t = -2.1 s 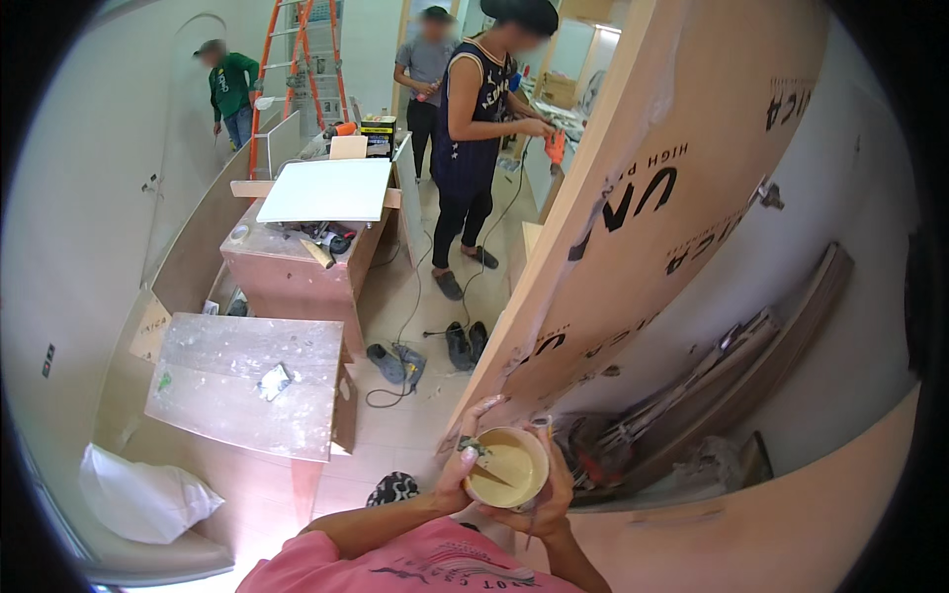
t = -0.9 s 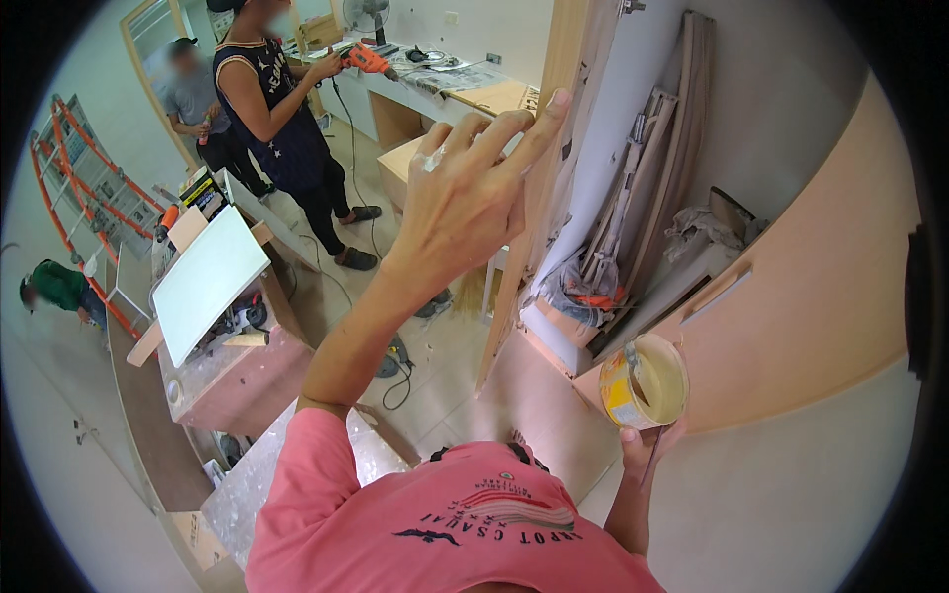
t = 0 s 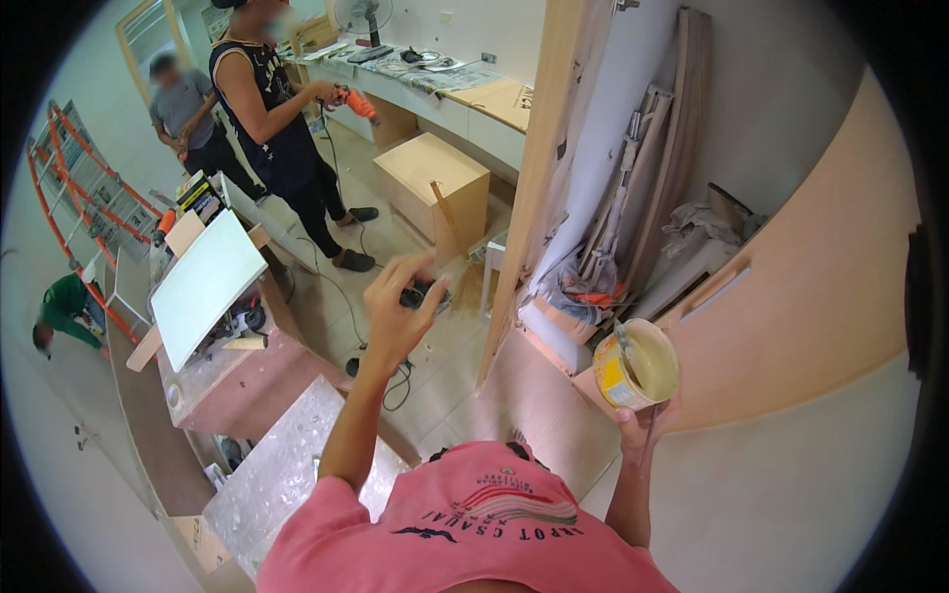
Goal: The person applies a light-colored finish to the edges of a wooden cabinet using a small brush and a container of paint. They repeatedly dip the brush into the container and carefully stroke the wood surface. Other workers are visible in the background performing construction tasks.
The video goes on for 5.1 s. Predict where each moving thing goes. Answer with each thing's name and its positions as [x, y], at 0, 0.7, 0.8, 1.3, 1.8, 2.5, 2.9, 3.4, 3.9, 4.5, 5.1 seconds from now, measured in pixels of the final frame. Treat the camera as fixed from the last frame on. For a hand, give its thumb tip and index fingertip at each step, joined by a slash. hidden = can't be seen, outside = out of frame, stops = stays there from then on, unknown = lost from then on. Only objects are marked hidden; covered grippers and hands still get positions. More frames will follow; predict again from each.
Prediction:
small tub of beige paint: [636, 365] [625, 359] [627, 356] [621, 344] [615, 342] [609, 343] [599, 336] [546, 335] [540, 343] [523, 357] [564, 358]
thin purple-handled paintbrush: [649, 434] [641, 423] [643, 419] [641, 404] [637, 399] [635, 399] [626, 384] [577, 386] [570, 390] [556, 383] [589, 406]
left hand: [436, 285]/[433, 255] [535, 148]/[546, 121] [533, 147]/[544, 120] [524, 155]/[541, 130] [521, 154]/[547, 131] [512, 164]/[519, 154] [425, 321]/[421, 322] [427, 400]/[426, 405] [455, 398]/[450, 402] [452, 400]/[454, 403] [470, 393]/[472, 393]
right hand: [622, 411]/[658, 341] [607, 402]/[648, 334] [612, 398]/[652, 330] [605, 386]/[646, 317] [600, 381]/[640, 315] [595, 382]/[632, 315] [582, 378]/[617, 311] [525, 380]/[573, 304] [516, 387]/[572, 314] [501, 389]/[550, 334] [538, 404]/[587, 327]

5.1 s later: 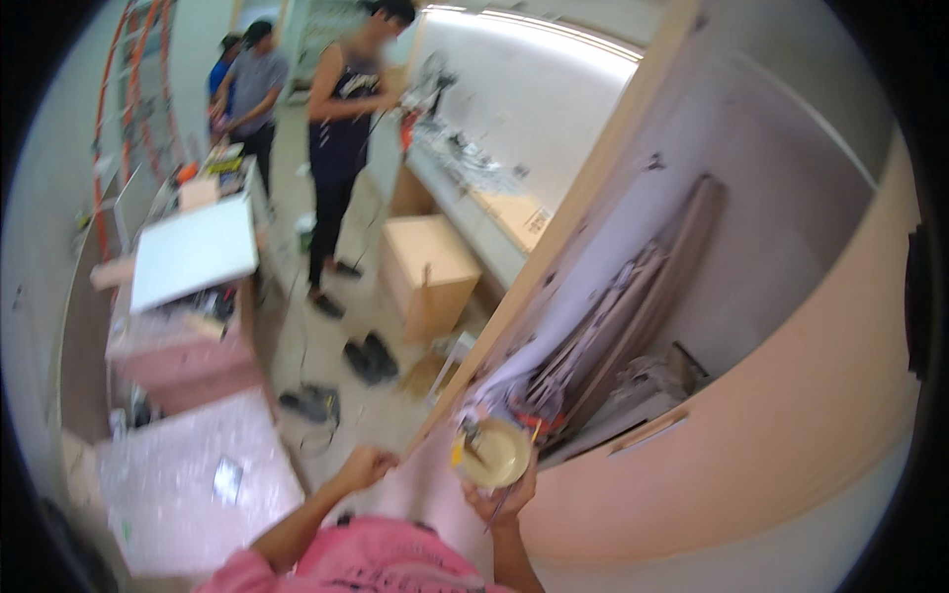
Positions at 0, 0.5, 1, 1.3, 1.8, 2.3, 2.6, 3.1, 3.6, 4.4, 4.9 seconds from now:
small tub of beige paint: [492, 454] [459, 483] [448, 487] [461, 486] [488, 496] [488, 496] [486, 491] [483, 482] [465, 457] [431, 425] [443, 420]
thin purple-handled paintbrush: [503, 500] [497, 510] [547, 469] [572, 490] [571, 485] [562, 484] [558, 479] [555, 457] [533, 432] [593, 336] [575, 326]
left hand: [394, 464]/[395, 465] [411, 463]/[444, 455] [409, 469]/[460, 456] [418, 470]/[471, 460] [444, 479]/[484, 463] [440, 476]/[480, 463] [439, 471]/[478, 458] [434, 461]/[473, 448] [416, 431]/[457, 425] [390, 395]/[432, 386] [399, 416]/[445, 393]
right hand: [457, 485]/[520, 434] [447, 515]/[491, 452] [546, 504]/[539, 448] [558, 480]/[559, 455] [539, 488]/[539, 483] [531, 487]/[527, 483] [527, 484]/[522, 477] [528, 467]/[523, 460] [506, 444]/[500, 434] [585, 342]/[585, 321] [549, 318]/[547, 308]

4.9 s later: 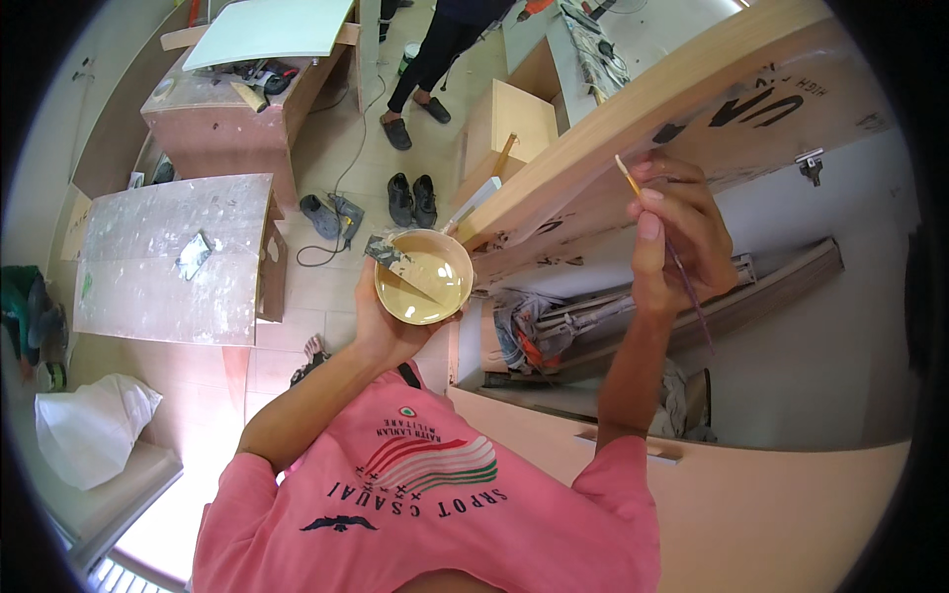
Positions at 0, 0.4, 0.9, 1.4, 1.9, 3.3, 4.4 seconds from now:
thin purple-handled paintbrush: [670, 246] [682, 238] [726, 222] [726, 214] [726, 211] [734, 211] [737, 209]
right hand: [638, 209]/[647, 188] [651, 195]/[661, 172] [695, 176]/[707, 147] [694, 163]/[704, 135] [692, 159]/[701, 134] [703, 159]/[710, 130] [706, 157]/[716, 127]

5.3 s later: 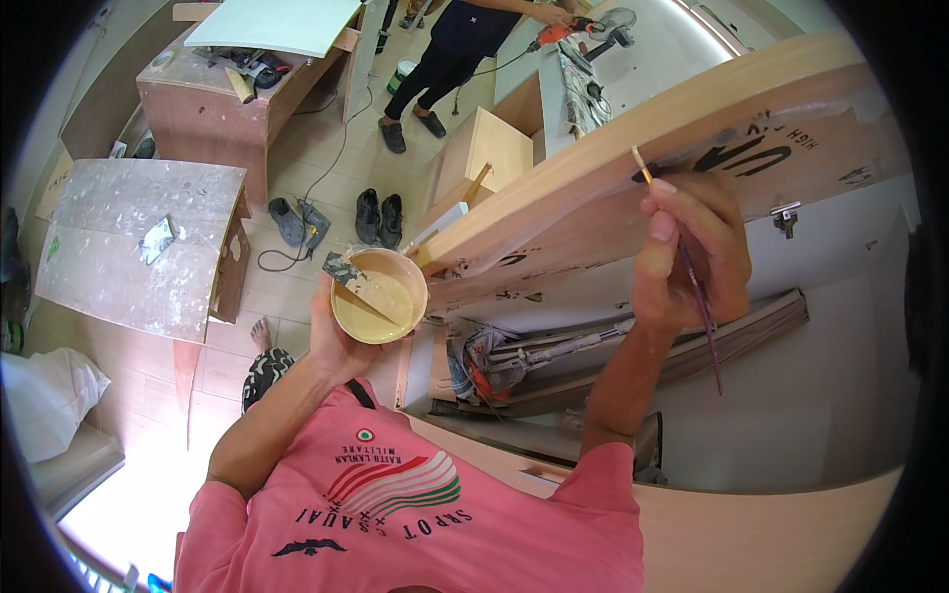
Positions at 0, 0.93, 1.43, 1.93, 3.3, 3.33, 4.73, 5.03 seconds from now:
right hand: [658, 208]/[666, 179] [649, 216]/[657, 185] [661, 213]/[674, 183] [640, 219]/[644, 190] [642, 216]/[648, 189] [643, 217]/[649, 189] [646, 220]/[651, 186] [643, 223]/[646, 193]

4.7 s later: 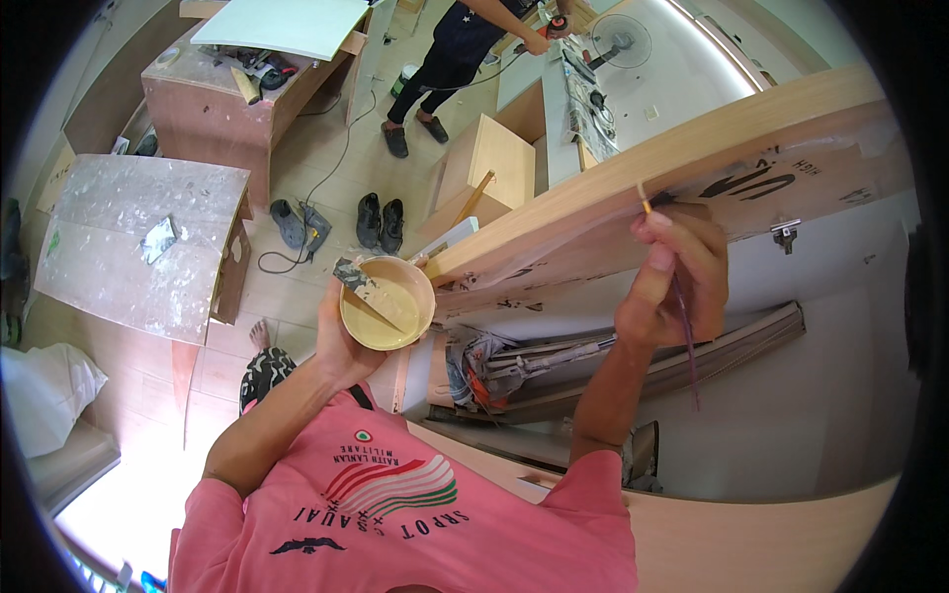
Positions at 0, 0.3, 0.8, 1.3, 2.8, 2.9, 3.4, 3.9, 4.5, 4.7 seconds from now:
small tub of beige paint: [387, 304] [387, 303] [387, 303] [387, 303] [387, 303] [388, 303] [388, 304] [374, 313] [377, 371] [375, 376]
thin purple-handled paintbrush: [679, 291] [680, 291] [662, 298] [665, 298] [678, 295] [679, 296] [669, 297] [628, 351] [489, 386] [482, 393]
left hand: [337, 262]/[406, 265] [336, 262]/[405, 266] [338, 261]/[408, 265] [340, 259]/[410, 262] [338, 264]/[407, 271] [337, 266]/[405, 273] [340, 263]/[408, 267] [316, 276]/[390, 271] [314, 320]/[378, 318] [306, 322]/[369, 320]
right hand: [654, 242]/[661, 212] [651, 246]/[656, 218] [633, 254]/[634, 225] [638, 250]/[635, 223] [650, 243]/[653, 217] [649, 245]/[652, 218] [634, 251]/[637, 223] [595, 328]/[607, 304] [428, 373]/[417, 357] [422, 379]/[411, 364]

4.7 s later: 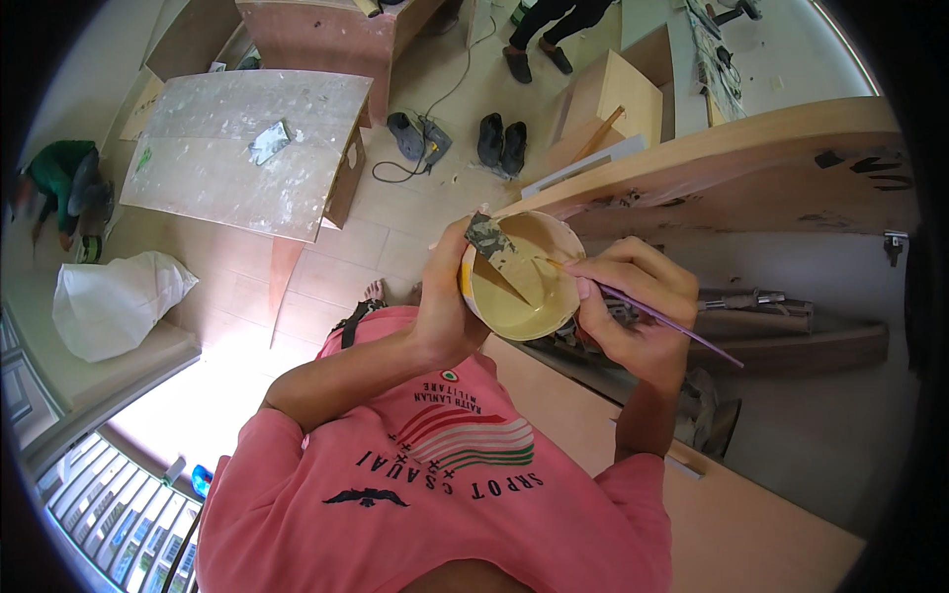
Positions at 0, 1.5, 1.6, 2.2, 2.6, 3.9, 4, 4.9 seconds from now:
small tub of beige paint: [522, 276] [546, 232] [550, 232] [545, 219] stops
thin purple-handled paintbrush: [641, 307] [802, 264] [803, 256] [808, 249] [805, 248] [798, 255] [797, 260] [793, 271]
left hand: [459, 210]/[522, 219] [497, 180]/[557, 187] [502, 180]/[562, 187] [494, 167]/[555, 174] [498, 170]/[560, 181] stops
right hand: [581, 283]/[577, 264] [791, 241]/[799, 210] [796, 225]/[799, 191] [788, 205]/[795, 179] [784, 203]/[791, 177] [775, 211]/[783, 186] [775, 212]/[782, 187] [774, 216]/[779, 193]

